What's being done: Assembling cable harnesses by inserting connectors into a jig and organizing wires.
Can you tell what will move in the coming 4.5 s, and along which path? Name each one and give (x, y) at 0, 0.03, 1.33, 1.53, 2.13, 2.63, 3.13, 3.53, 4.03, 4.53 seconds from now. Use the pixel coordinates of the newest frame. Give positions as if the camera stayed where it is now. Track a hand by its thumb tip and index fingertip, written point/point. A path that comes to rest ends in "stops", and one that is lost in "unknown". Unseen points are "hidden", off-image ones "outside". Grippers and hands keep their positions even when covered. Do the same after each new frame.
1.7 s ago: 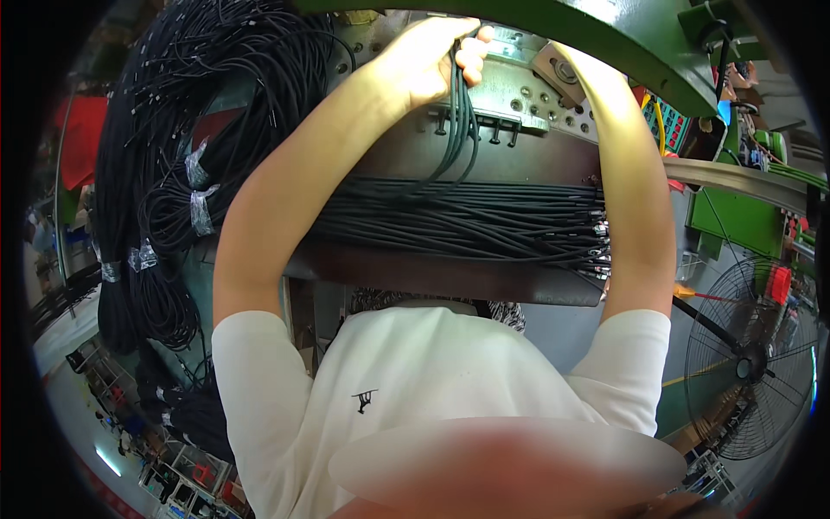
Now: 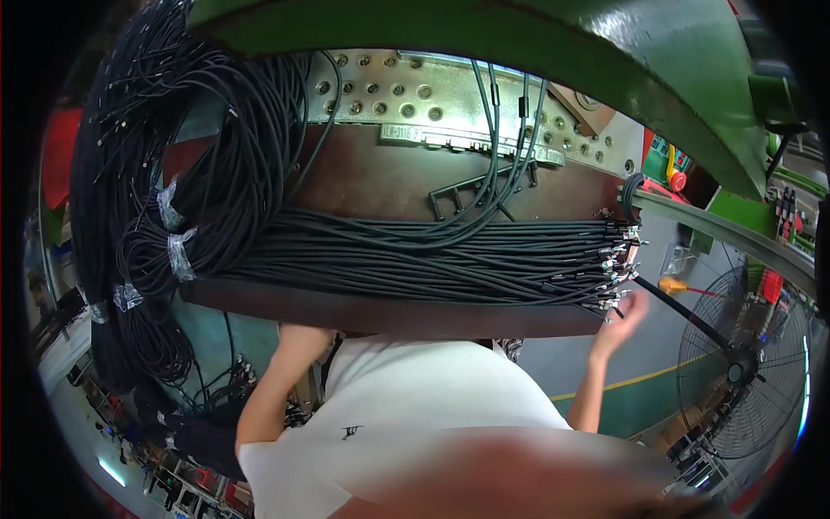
metal connector jig bar: (469, 143) (469, 143) (469, 143) (469, 143) (469, 143) (469, 136) (521, 216) stops
black plastic molding runner: (480, 189) (480, 189) (480, 189) (494, 181) (667, 262) hidden hidden hidden hidden hidden
small bunch of black cables: hidden hidden hidden hidden hidden (587, 300) (509, 312) (483, 311) (464, 304) (490, 316)
left hand: (334, 321)/(336, 306) (325, 302)/(324, 285) (527, 352)/(553, 291) (468, 303)/(443, 222) (362, 245)/(359, 229) (601, 306)/(577, 300) (503, 327)/(517, 317) (474, 323)/(488, 317) (460, 308)/(481, 327) (471, 314)/(493, 320)
right hand: (617, 303)/(633, 288) (594, 302)/(611, 286) (532, 175)/(534, 158) (542, 184)/(547, 178) (675, 271)/(687, 258) (493, 142)/(496, 119) (625, 254)/(587, 235) (551, 238)/(552, 219) (502, 219)/(507, 221) (536, 213)/(535, 208)

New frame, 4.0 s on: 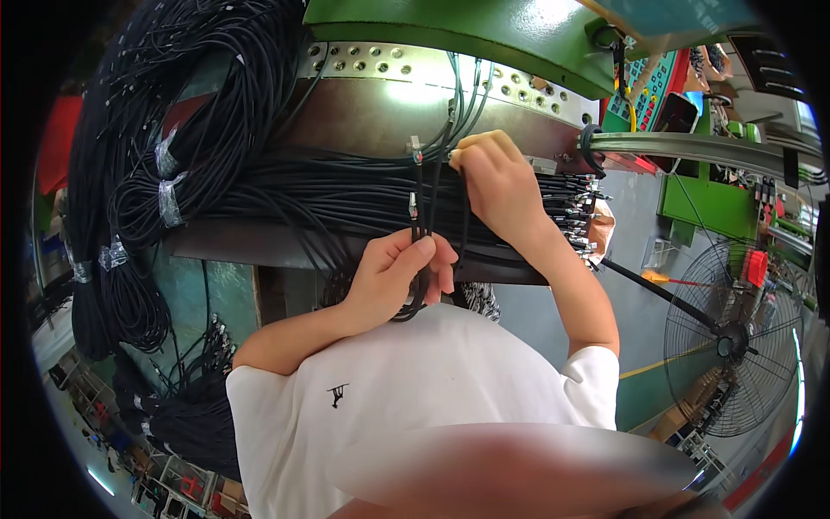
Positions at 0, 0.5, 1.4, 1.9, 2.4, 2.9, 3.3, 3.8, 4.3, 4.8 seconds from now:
metal connector jig bar: (447, 154) (447, 154) (447, 154) (447, 154) (447, 154) (447, 154) (447, 154) (447, 154) (447, 154) (471, 160)
metal connector jig bar: hidden hidden hidden hidden hidden hidden hidden hidden (458, 32) (425, 92)
black plastic molding runner: hidden hidden hidden hidden hidden hidden hidden hidden (470, 44) (419, 101)
small bunch of black cables: (464, 106) (464, 106) (464, 106) (464, 106) (464, 106) (464, 106) (468, 92) (474, 93) (318, 176) hidden
small bunch of black cables: (431, 234) (456, 242) (480, 230) (479, 234) (499, 216) (498, 220) (498, 220) (498, 220) (498, 220) (483, 225)
left hand: (427, 238)/(449, 260) (438, 240)/(461, 253) (475, 187)/(495, 224) (491, 190)/(506, 229) (530, 269)/(513, 283) (428, 2)/(443, 17) (467, 23)/(505, 54) (479, 24)/(514, 60) (317, 83)/(294, 118) (329, 134)/(348, 165)
right hand: (467, 160)/(470, 156) (497, 151)/(493, 138) (516, 165)/(515, 155) (522, 173)/(513, 160) (533, 170)/(534, 162) (533, 170)/(537, 161) (532, 173)/(534, 163) (539, 1)/(541, 1) (515, 64)/(523, 69) (496, 166)/(492, 150)

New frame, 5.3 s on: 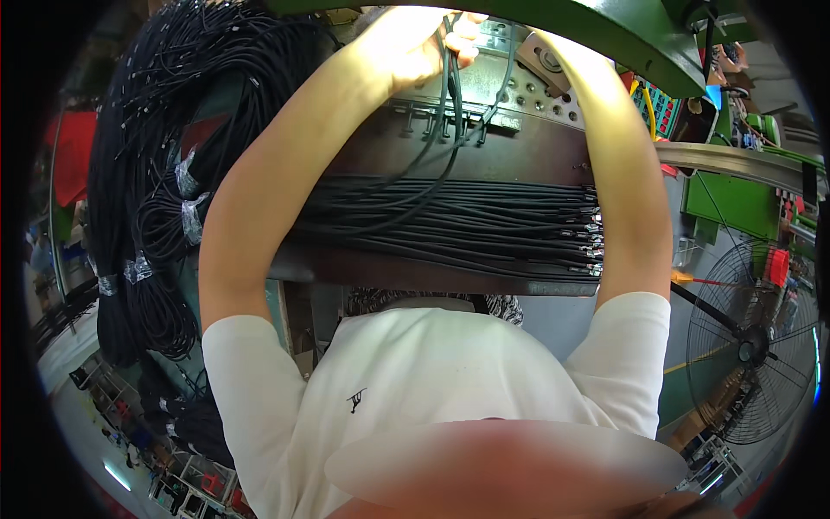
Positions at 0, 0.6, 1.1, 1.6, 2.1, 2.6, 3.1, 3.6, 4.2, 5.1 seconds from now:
metal connector jig bar: (451, 114) (451, 114) (451, 114) (451, 114) (451, 114) (451, 114) (451, 114) (451, 114) (457, 114) (446, 181)
black plastic molding runner: (447, 123) (447, 123) (447, 123) (447, 123) (447, 123) (447, 123) (447, 123) (447, 123) (476, 105) hidden
small bunch of black cables: (456, 104) (461, 106) (472, 110) (472, 110) (472, 110) (472, 110) (472, 110) (472, 110) (393, 85) (437, 118)
large straight bundle of black cables with connectors: (447, 227) (447, 227) (447, 227) (447, 227) (447, 227) (447, 227) (447, 227) (447, 227) (447, 227) (444, 198)
left hand: (440, 5)/(461, 19) (434, 12)/(451, 40) (431, 28)/(425, 18) (419, 17)/(414, 5) (352, 330)/(353, 320) (325, 266)/(322, 256) (331, 263)/(328, 249) (526, 286)/(541, 241) (411, 109)/(404, 103) (337, 225)/(354, 182)
right hand: outside (540, 32)/(531, 21) (495, 36)/(499, 29) (492, 38)/(509, 30) (654, 271)/(662, 259) (537, 274)/(545, 259) (543, 267)/(549, 253) (495, 163)/(501, 115) (535, 125)/(536, 116) (532, 242)/(535, 212)

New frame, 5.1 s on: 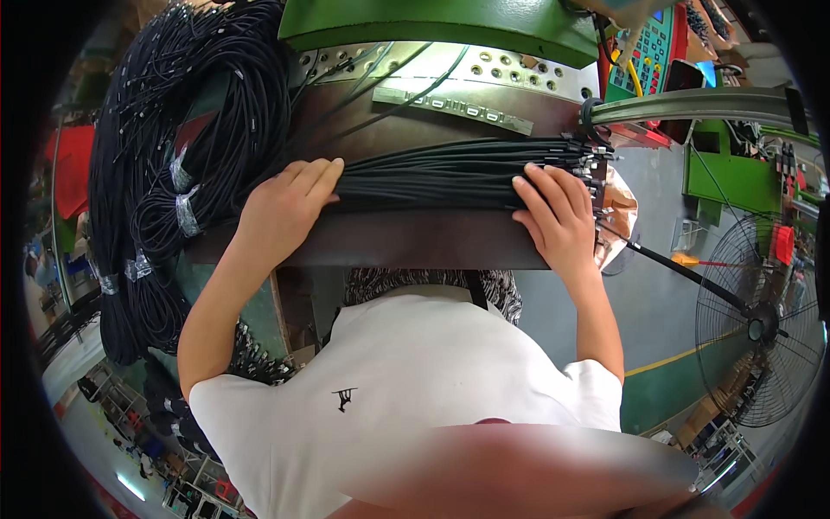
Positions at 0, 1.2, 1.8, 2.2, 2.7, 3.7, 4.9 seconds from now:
small bunch of black cables: hidden (503, 209) (445, 211) (433, 217) (445, 217) (464, 222) (475, 207)
large straight bundle of black cables with connectors: (434, 178) (412, 179) stops
left hand: (326, 205)/(339, 161) (505, 233)/(505, 232) (440, 208)/(462, 222) (414, 203)/(439, 223) (416, 189)/(445, 213) (403, 176)/(439, 178) (391, 26)/(389, 22)
right hand: (524, 216)/(524, 183) (502, 190)/(478, 186) (483, 144)/(479, 124) (446, 150)/(446, 139) (465, 139)/(466, 133) (506, 153)/(492, 144) (513, 154)/(517, 147)

